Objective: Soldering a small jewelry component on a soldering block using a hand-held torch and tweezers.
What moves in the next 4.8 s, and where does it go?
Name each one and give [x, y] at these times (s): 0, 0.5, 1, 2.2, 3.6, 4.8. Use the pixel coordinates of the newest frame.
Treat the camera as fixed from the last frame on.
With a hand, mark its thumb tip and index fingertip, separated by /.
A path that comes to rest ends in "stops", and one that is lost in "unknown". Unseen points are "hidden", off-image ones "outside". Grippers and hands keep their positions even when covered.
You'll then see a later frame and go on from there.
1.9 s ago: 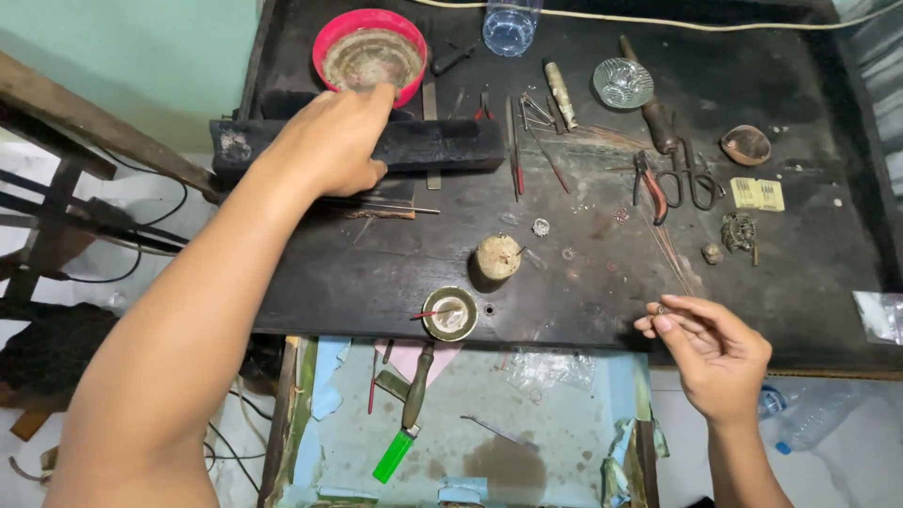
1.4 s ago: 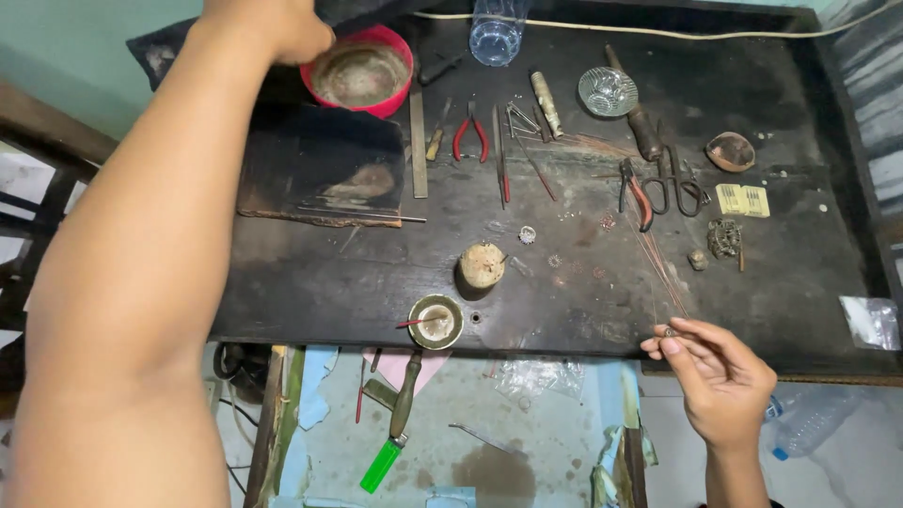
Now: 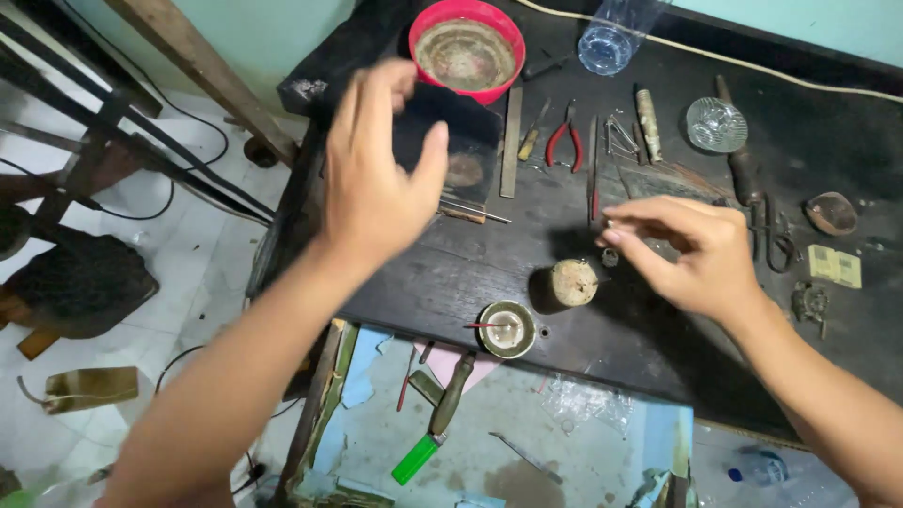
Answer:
small metal jewelry component: [607, 222] hidden hidden [468, 173] stops
left hand: [431, 126]/[413, 75] [408, 260]/[390, 229] [407, 257]/[389, 227] [406, 260]/[388, 232] [406, 260]/[398, 234] unknown
right hand: [608, 238]/[611, 220] [491, 169]/[479, 151] [477, 170]/[452, 136] [603, 198]/[621, 140] [480, 185]/[459, 137] [604, 443]/[608, 417]

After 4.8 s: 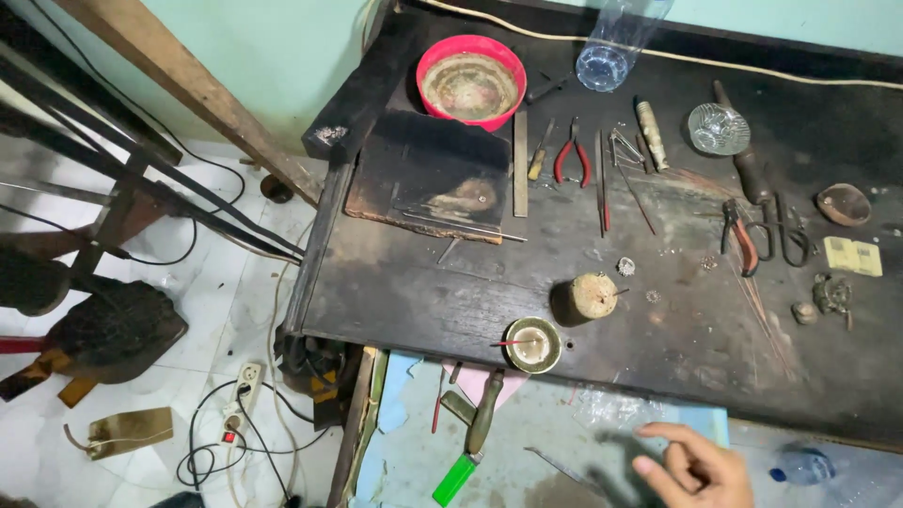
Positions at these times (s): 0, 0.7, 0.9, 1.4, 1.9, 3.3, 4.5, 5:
light blue lined drawer: [543, 444] [527, 421] [537, 420] [550, 426] stops
long thin metal rod: [466, 227] [466, 227] [466, 227] [463, 236] [483, 305] stops
metal soldering torch: hidden hidden hidden hidden hidden [190, 415] [545, 341] [545, 344]
green lighter: [454, 480] [454, 480] [454, 480] [454, 480] [454, 480] [454, 480] [455, 393] [504, 279]
right hand: [639, 454]/[641, 428] [480, 448]/[494, 450] [490, 445]/[496, 442] [552, 452]/[555, 456] [550, 450]/[550, 447] outside/[375, 466] [550, 447]/[568, 376] [537, 452]/[562, 378]

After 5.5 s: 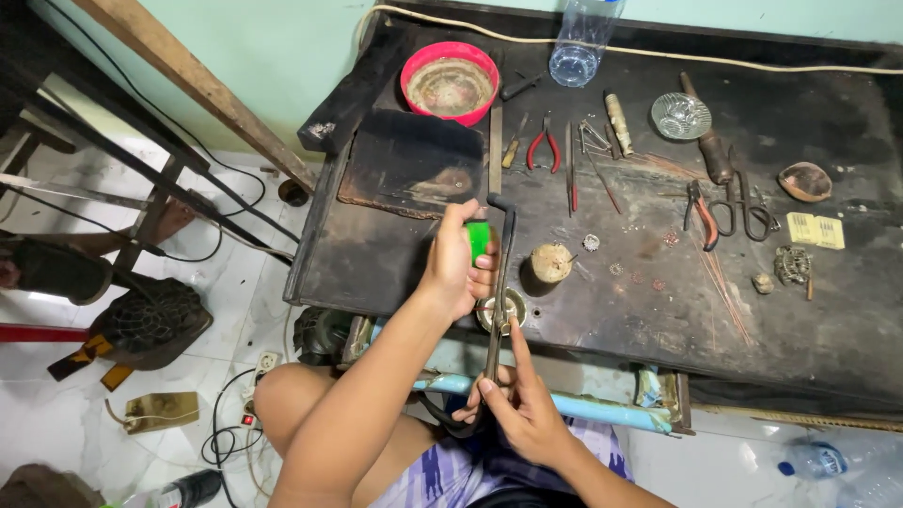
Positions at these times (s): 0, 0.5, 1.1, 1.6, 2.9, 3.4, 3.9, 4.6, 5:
metal soldering torch: [499, 299] [487, 282] [480, 277] [425, 252] [431, 244] stops
green lighter: [478, 238] [418, 331] [424, 360] [442, 356] stops
left hand: [475, 203]/[483, 249] [439, 315]/[412, 353] [444, 351]/[429, 337] [419, 301]/[408, 260] [418, 295]/[423, 255] stops
right hand: [484, 385]/[516, 319] [474, 366]/[501, 300] [463, 352]/[490, 286] [476, 386]/[475, 331] [542, 363]/[531, 360] stops

